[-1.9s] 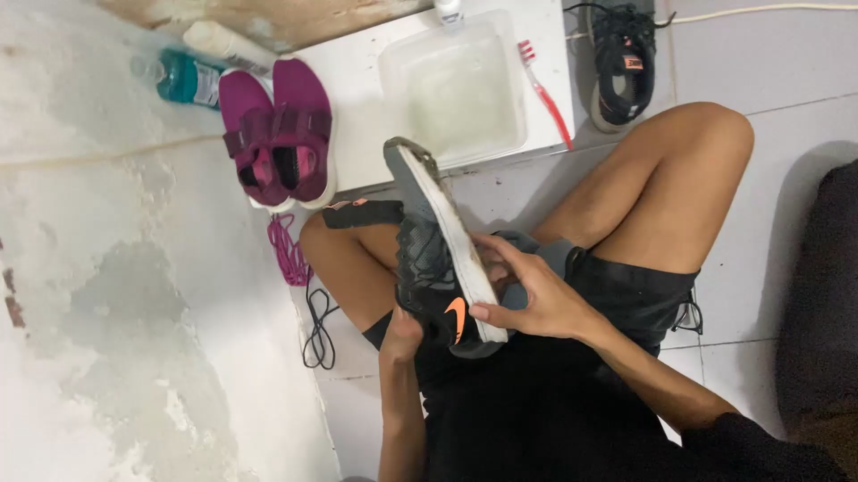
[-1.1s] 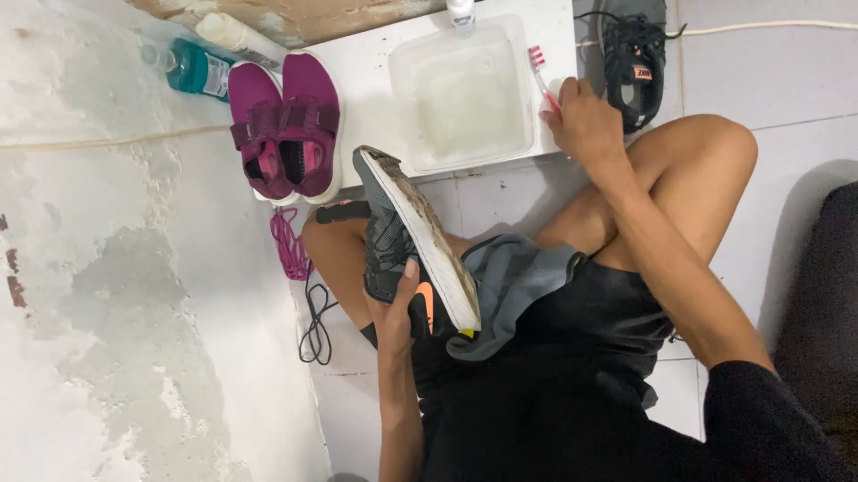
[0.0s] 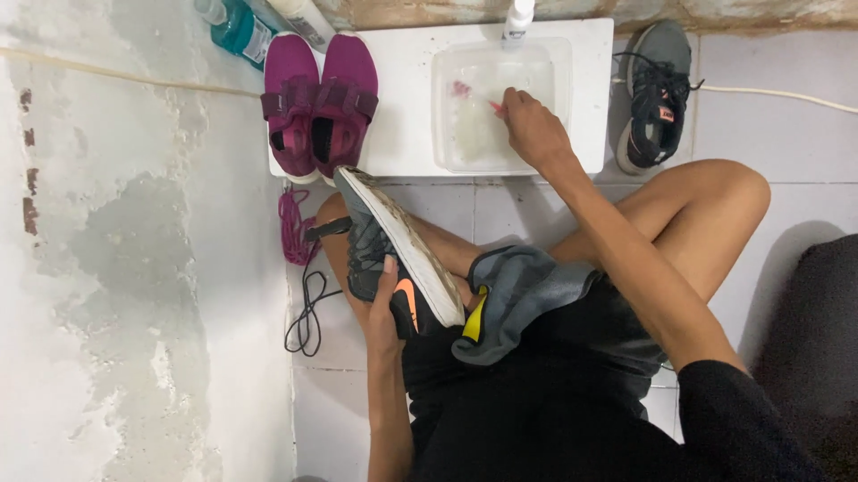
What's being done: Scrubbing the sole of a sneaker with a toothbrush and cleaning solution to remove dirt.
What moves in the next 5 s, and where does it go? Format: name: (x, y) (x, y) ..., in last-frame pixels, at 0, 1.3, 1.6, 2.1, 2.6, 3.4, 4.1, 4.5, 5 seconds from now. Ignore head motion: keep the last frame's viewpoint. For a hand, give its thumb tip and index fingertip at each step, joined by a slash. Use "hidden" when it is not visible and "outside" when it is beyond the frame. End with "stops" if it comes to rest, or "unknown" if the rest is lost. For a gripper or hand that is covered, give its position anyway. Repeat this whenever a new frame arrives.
grey and black sneaker with orange swoosh: (395, 254) (432, 242) (432, 243) (435, 242) (436, 240) (439, 214) (469, 113) (483, 120) (472, 135)
red and white toothbrush: (493, 106) (520, 125) (534, 124) (548, 139) (526, 145) (536, 92) (557, 79) (554, 84) (552, 138)
left hand: (389, 261)/(378, 236) (419, 247)/(429, 226) (419, 248)/(430, 227) (427, 243)/(435, 220) (432, 240)/(435, 219) (426, 222)/(426, 202) (481, 160)/(477, 166) (490, 154)/(484, 163) (486, 170)/(481, 174)
right hand: (506, 110)/(515, 120) (537, 138)/(534, 126) (548, 136)/(544, 120) (560, 142)/(562, 135) (536, 149)/(539, 146) (538, 102)/(543, 113) (553, 91)/(539, 104) (548, 102)/(538, 114) (543, 150)/(536, 163)

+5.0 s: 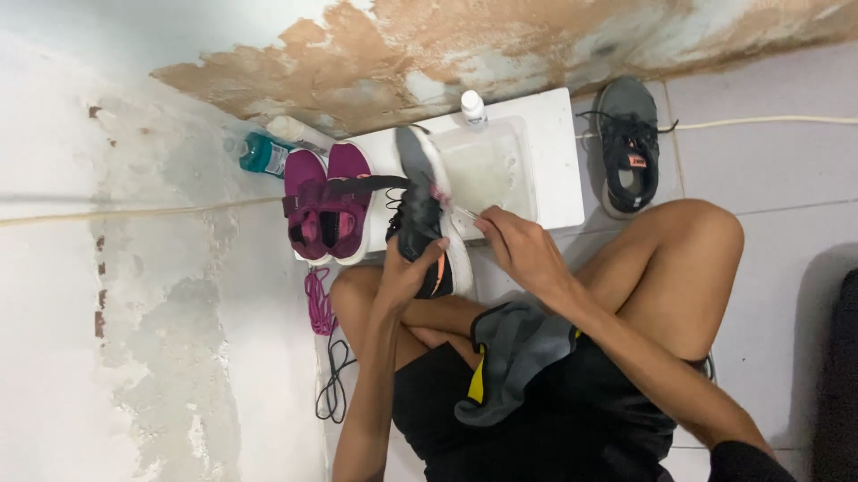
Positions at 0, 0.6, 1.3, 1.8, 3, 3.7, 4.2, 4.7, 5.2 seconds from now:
grey and black sneaker with orange swoosh: (426, 214) (404, 234) (383, 255) (380, 253) (370, 281) (406, 288) (385, 282) (382, 293) (381, 290)
red and white toothbrush: (472, 217) (461, 209) (430, 242) (442, 225) (422, 285) (467, 292) (468, 296) (456, 271) (442, 256)
left hand: (444, 242)/(440, 246) (425, 271)/(425, 289) (409, 304)/(404, 334) (404, 318)/(404, 340) (364, 315)/(364, 275) (345, 286)/(386, 304) (365, 308)/(378, 281) (355, 308)/(364, 310) (363, 308)/(372, 308)
right hand: (480, 222)/(480, 232) (468, 231)/(470, 230) (441, 262)/(446, 260) (443, 238)/(449, 237) (430, 301)/(439, 293) (467, 303)/(480, 299) (479, 315)/(484, 301) (470, 295)/(478, 280) (454, 279)/(471, 258)

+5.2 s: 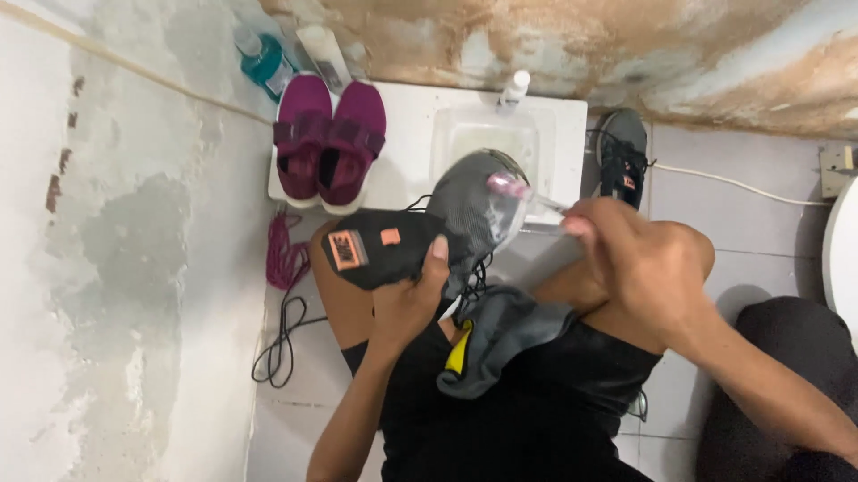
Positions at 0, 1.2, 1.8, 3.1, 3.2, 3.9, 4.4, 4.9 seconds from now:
grey and black sneaker with orange swoosh: (466, 230) (455, 239) (456, 252) (472, 260) (463, 243) (454, 258) (445, 240) (423, 220)
red and white toothbrush: (552, 208) (544, 209) (529, 234) (524, 229) (527, 233) (546, 252) (506, 229) (503, 262)
left hand: (444, 245)/(447, 248) (415, 212)/(425, 230) (451, 252)/(429, 239) (468, 276)/(449, 270) (457, 269)/(447, 267) (442, 285)/(425, 250) (420, 243)/(409, 255) (391, 195)/(393, 194)
right hand: (569, 230)/(577, 217) (565, 225)/(563, 226) (547, 254)/(551, 254) (539, 245)/(543, 250) (545, 254)/(547, 257) (566, 265)/(555, 272) (520, 243)/(523, 242) (522, 264)/(530, 272)

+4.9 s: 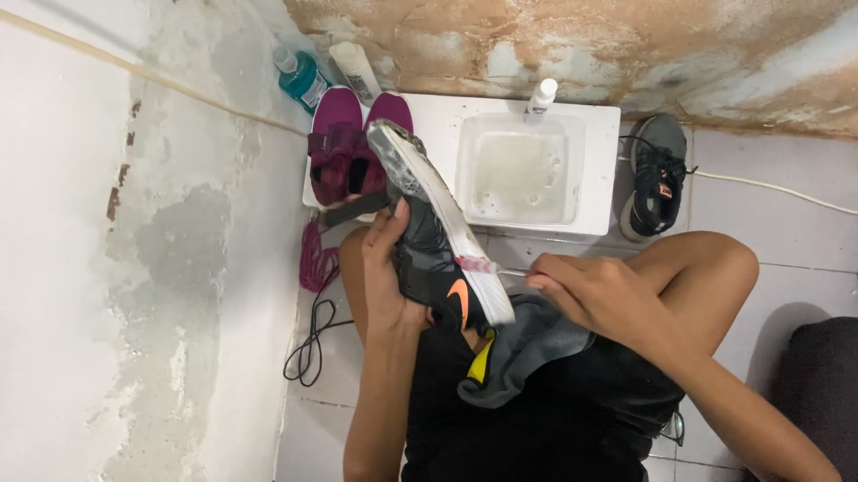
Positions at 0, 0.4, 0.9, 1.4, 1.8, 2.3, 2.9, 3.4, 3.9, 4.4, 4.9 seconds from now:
grey and black sneaker with orange swoosh: (436, 230) (446, 225) (484, 207) (474, 210) (466, 204) (454, 194) (444, 195) (405, 210) (384, 269) (430, 249) (475, 215)
red and white toothbrush: (515, 273) (577, 213) (611, 218) (599, 225) (591, 224) (547, 270) (526, 310) (569, 201) (530, 185) (536, 171) (559, 206)
left hand: (404, 206)/(407, 205) (406, 204)/(413, 185) (434, 237)/(439, 187) (531, 323)/(473, 257) (495, 324)/(445, 242) (486, 304)/(465, 258) (460, 268)/(424, 214) (436, 248)/(396, 219) (433, 320)/(386, 285) (407, 276)/(409, 239) (428, 194)/(443, 233)
right hand: (534, 276)/(543, 284) (577, 240)/(556, 254) (544, 274)/(578, 262) (543, 274)/(568, 265) (618, 230)/(597, 270) (565, 279)/(574, 280) (537, 318)/(559, 320) (575, 211)/(585, 208) (531, 193)/(541, 191) (542, 182)/(544, 186) (578, 206)/(567, 232)

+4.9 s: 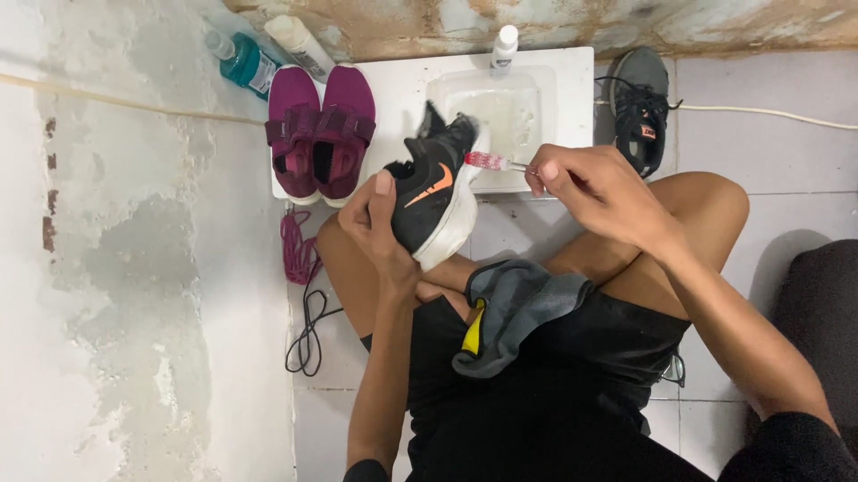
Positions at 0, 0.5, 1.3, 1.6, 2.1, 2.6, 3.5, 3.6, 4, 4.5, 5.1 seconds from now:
grey and black sneaker with orange swoosh: (434, 190) (458, 169) (470, 174) (473, 184) (474, 182) (468, 183) (463, 183) (464, 174) (458, 189) stops
red and white toothbrush: (523, 167) (529, 158) (511, 195) (509, 211) (496, 226) (501, 229) (507, 215) (502, 223) (504, 214) (489, 243) (505, 217)
left hand: (381, 175)/(404, 213) (399, 149)/(430, 187) (406, 171)/(402, 214) (414, 182)/(407, 220) (409, 189)/(416, 231) (415, 208)/(435, 218) (417, 204)/(428, 230) (413, 190)/(422, 219) (408, 207)/(422, 231) (395, 196)/(414, 228) (417, 194)/(426, 206)
right hand: (542, 166)/(536, 194) (538, 159)/(551, 191) (517, 196)/(520, 208) (514, 216)/(521, 229) (509, 230)/(508, 242) (513, 239)/(508, 250) (515, 227)/(520, 225) (510, 241)/(511, 245) (512, 227)/(514, 234) (504, 244)/(503, 251) (515, 230)/(513, 232)

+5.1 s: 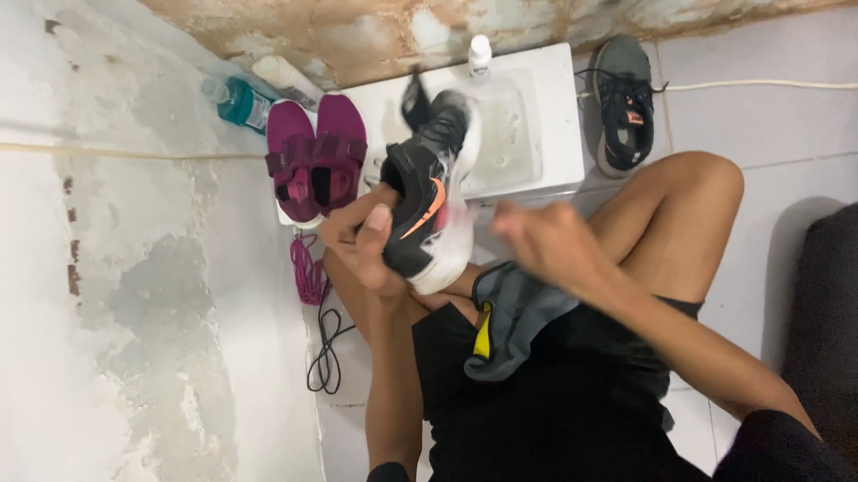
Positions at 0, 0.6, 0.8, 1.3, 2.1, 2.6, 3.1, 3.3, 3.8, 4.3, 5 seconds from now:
grey and black sneaker with orange swoosh: (432, 194) (429, 193) (432, 195) (431, 201) (421, 190) (418, 198) (415, 210) (410, 210) (414, 203) (406, 206) (412, 201)
red and white toothbrush: (488, 218) (502, 215) (504, 201) (510, 211) (509, 210) (502, 224) (505, 196) (492, 225) (480, 289) (479, 264) (517, 165)
left hand: (391, 206)/(404, 217) (392, 202)/(401, 229) (395, 202)/(407, 231) (394, 202)/(399, 242) (374, 207)/(396, 235) (372, 229)/(401, 247) (342, 238)/(392, 244) (335, 249)/(385, 259) (330, 251)/(373, 247) (326, 257)/(359, 272) (331, 237)/(363, 275)
right hand: (498, 230)/(498, 232) (502, 226)/(514, 220) (510, 208)/(535, 209) (520, 221)/(549, 216) (519, 217)/(542, 210) (513, 231)/(517, 235) (511, 210)/(513, 223) (505, 236)/(503, 233) (488, 295)/(485, 289) (484, 273)/(492, 283) (534, 175)/(526, 216)

